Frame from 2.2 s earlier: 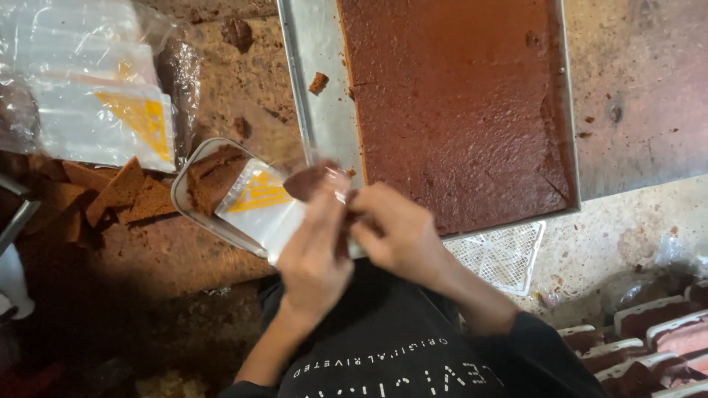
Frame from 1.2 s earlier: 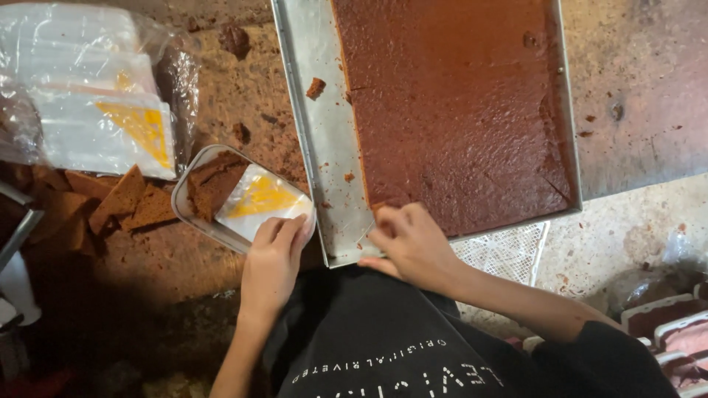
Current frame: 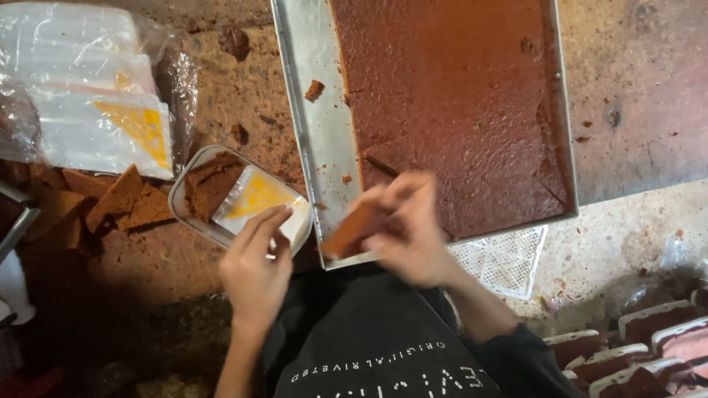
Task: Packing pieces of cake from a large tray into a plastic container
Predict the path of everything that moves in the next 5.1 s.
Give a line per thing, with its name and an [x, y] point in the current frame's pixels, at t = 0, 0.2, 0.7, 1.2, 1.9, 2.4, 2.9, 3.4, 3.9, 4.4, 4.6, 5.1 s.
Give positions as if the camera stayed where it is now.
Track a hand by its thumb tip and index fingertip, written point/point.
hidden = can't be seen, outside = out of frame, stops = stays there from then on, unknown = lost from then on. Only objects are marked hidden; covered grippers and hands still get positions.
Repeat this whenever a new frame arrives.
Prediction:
triangular brown cake slice: [354, 229] [311, 218] [340, 199] hidden hidden hidden hidden hidden hidden hidden hidden hidden
triangular brown cake slice: [396, 157] [396, 157] [396, 157] [383, 156] [441, 158] [320, 227] [313, 221] [320, 219] [345, 185] hidden hidden hidden
triangular brown cake slice: hidden hidden hidden hidden hidden hidden hidden hidden hidden [373, 189] [379, 193] [417, 162]
clear plastic wrapper: [261, 203] [279, 204] [340, 220] hidden hidden hidden hidden hidden hidden hidden hidden hidden
clear plastic wrapper: hidden hidden [261, 211] [261, 211] [266, 206] [213, 192] [222, 194] [270, 180] [348, 207] hidden hidden hidden
left hand: [279, 233]/[294, 214] [291, 223]/[294, 192] [363, 280]/[384, 256] [307, 222]/[274, 248] [279, 243]/[274, 227] [260, 225]/[282, 207] [282, 217]/[293, 183] [303, 221]/[300, 179] [369, 263]/[391, 248] [304, 230]/[296, 240] [306, 219]/[275, 240] [278, 225]/[267, 232]
right hand: [368, 245]/[397, 198] [305, 237]/[311, 222] [352, 213]/[336, 187] [377, 178]/[383, 138] [419, 162]/[435, 146] [322, 253]/[328, 229] [330, 241]/[318, 229] [346, 240]/[338, 237] [365, 206]/[379, 175] [342, 228]/[334, 193] [354, 227]/[369, 205] [436, 157]/[429, 143]

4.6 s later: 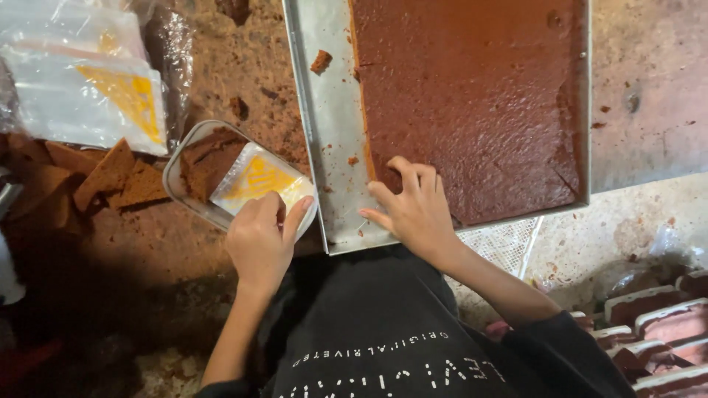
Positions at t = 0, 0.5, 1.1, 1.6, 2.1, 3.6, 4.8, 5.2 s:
triangular brown cake slice: [387, 175] [429, 143] [355, 205] [338, 204] [371, 215] hidden hidden hidden
triangular brown cake slice: hidden hidden [399, 142] [399, 142] [399, 142] [389, 140] [327, 207] [332, 201]
clear plastic wrapper: [261, 185] [263, 183] [262, 176] [332, 217] [362, 224] hidden hidden hidden
clear plastic wrapper: hidden hidden hidden [266, 191] [266, 191] [263, 186] [261, 182] [252, 160]
left hand: [310, 201]/[277, 222] [280, 206]/[269, 213] [289, 197]/[298, 183] [372, 237]/[393, 216] [395, 279]/[415, 279] [310, 207]/[282, 228] [292, 224]/[296, 191] [306, 194]/[314, 157]
right hand: [360, 209]/[376, 187] [452, 138]/[444, 123] [380, 218]/[393, 184] [352, 188]/[372, 180] [356, 238]/[326, 180] [386, 158]/[392, 128] [347, 231]/[359, 195] [352, 221]/[341, 215]

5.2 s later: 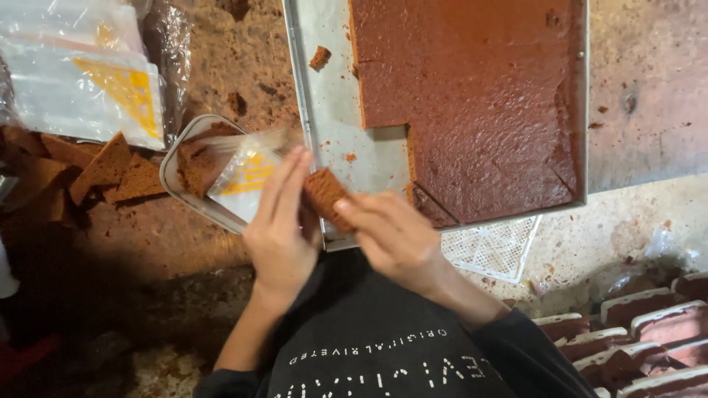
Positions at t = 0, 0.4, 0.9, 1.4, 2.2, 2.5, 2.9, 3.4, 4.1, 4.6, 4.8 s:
triangular brown cake slice: [377, 108] [377, 108] [374, 108] [427, 109] [336, 189] [336, 189] [336, 189] [336, 189] [336, 189] [366, 160] [358, 163]
triangular brown cake slice: [391, 81] [391, 81] [391, 81] [391, 81] [371, 80] [357, 126] [380, 130] [338, 206] hidden hidden hidden
clear plastic wrapper: [249, 157] [337, 216] hidden hidden hidden hidden hidden hidden hidden hidden hidden
clear plastic wrapper: hidden [256, 189] [257, 183] [258, 181] [254, 182] [255, 184] [254, 182] [267, 144] hidden hidden hidden
left hand: [303, 192]/[311, 155] [378, 265]/[410, 248] [309, 205]/[274, 229] [276, 208]/[272, 217] [272, 214]/[289, 189] [280, 214]/[298, 197] [276, 208]/[289, 189] [315, 187]/[332, 152] [301, 217]/[291, 203] [283, 213]/[273, 211] [282, 213]/[285, 207]
right hand: [349, 219]/[338, 213] [376, 207]/[342, 172] [350, 141]/[362, 117] [443, 106]/[439, 83] [375, 106]/[382, 70] [350, 145]/[360, 104] [407, 136]/[416, 106] [355, 220]/[353, 219] [394, 132]/[419, 98] [371, 162]/[360, 144] [364, 187]/[375, 143]

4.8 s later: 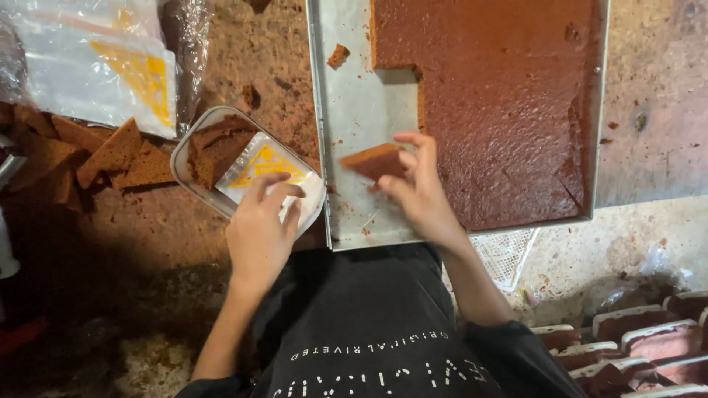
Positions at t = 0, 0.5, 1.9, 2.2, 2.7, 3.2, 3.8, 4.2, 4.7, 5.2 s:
triangular brown cake slice: [376, 163] [342, 165] hidden hidden hidden hidden hidden hidden hidden hidden
triangular brown cake slice: hidden hidden [350, 120] [358, 119] [431, 86] [635, 132] stops
triangular brown cake slice: hidden hidden [382, 120] [376, 100] [451, 69] [626, 111] stops
triangular brown cake slice: [435, 220] [435, 220] [435, 220] [435, 220] [435, 220] [435, 220] [418, 219] [432, 201] [359, 203] [406, 183]
clear plastic wrapper: [268, 174] [331, 171] hidden hidden hidden hidden hidden hidden hidden hidden
clear plastic wrapper: hidden [266, 179] [266, 179] [266, 179] [266, 179] [273, 176] [271, 179] [271, 181] [300, 142] [403, 201]
left hand: [293, 208]/[297, 201] [354, 223]/[368, 214] [319, 207]/[304, 199] [313, 215]/[304, 198] [313, 218]/[306, 198] [286, 197]/[276, 212] [288, 215]/[300, 201] [294, 219]/[311, 194] [340, 177]/[354, 142] [352, 246]/[362, 222]
right hand: [379, 187]/[392, 143] [356, 186]/[374, 170] [363, 148]/[375, 106] [379, 115]/[380, 68] [421, 97]/[413, 72] [641, 94]/[692, 84] [433, 228]/[435, 197] [419, 228]/[437, 200] [372, 224]/[353, 194] [406, 176]/[397, 153]

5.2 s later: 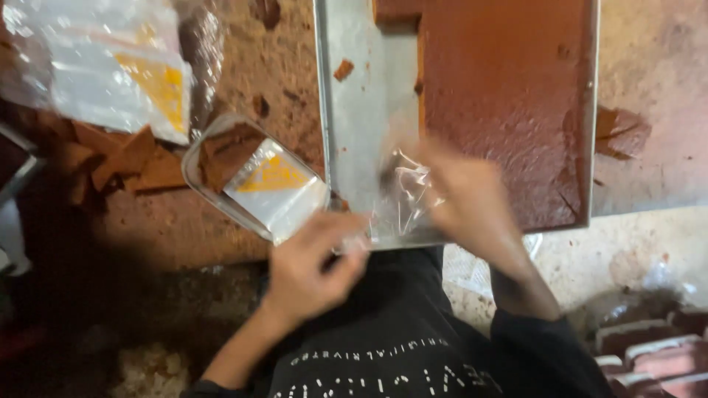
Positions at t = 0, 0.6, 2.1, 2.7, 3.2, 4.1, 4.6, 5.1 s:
triangular brown cake slice: hidden hidden [430, 174] [456, 159] [424, 172] [354, 195] hidden hidden
clear plastic wrapper: hidden hidden [268, 181] [278, 183] [275, 183] [356, 207] hidden hidden
left hand: [356, 242]/[366, 219] [322, 209]/[305, 203] [321, 214]/[314, 197] [326, 213]/[288, 241] [294, 213]/[288, 202] [368, 263]/[380, 245] [313, 203]/[307, 184] [309, 204]/[298, 208]
right hand: [408, 177]/[399, 156] [438, 225]/[456, 192] [470, 134]/[491, 98] [447, 178]/[483, 153] [437, 177]/[447, 155] [369, 234]/[384, 193] [485, 110]/[614, 75] [432, 167]/[451, 138]

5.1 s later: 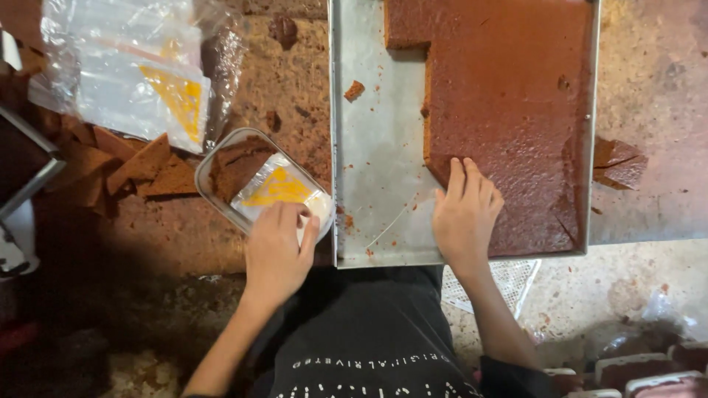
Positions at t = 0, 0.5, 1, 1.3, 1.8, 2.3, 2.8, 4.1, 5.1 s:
triangular brown cake slice: [444, 167] [456, 177] [453, 166] [457, 165] [485, 179] [344, 218] [388, 219] hidden hidden
triangular brown cake slice: hidden hidden hidden [439, 138] [439, 138] [439, 138] [439, 138] [423, 163] hidden
triangular brown cake slice: hidden hidden hidden hidden hidden [456, 124] [456, 124] [429, 138] [655, 178]
clear plastic wrapper: [280, 192] [285, 191] [287, 188] [289, 190] [287, 190] [291, 172] [383, 226] hidden hidden
left hand: [316, 216]/[305, 220] [303, 204]/[294, 225] [309, 213]/[307, 219] [316, 217]/[320, 215] [300, 221]/[319, 209] [332, 203]/[322, 172] [376, 275]/[387, 256] [331, 222]/[318, 215] [314, 229]/[315, 217]
right hand: [436, 186]/[456, 159] [444, 195]/[464, 177] [433, 175]/[451, 154] [450, 173]/[434, 164] [466, 187]/[491, 142] [343, 244]/[337, 227] [408, 214]/[366, 217] [433, 137]/[437, 110] [674, 160]/[636, 176]

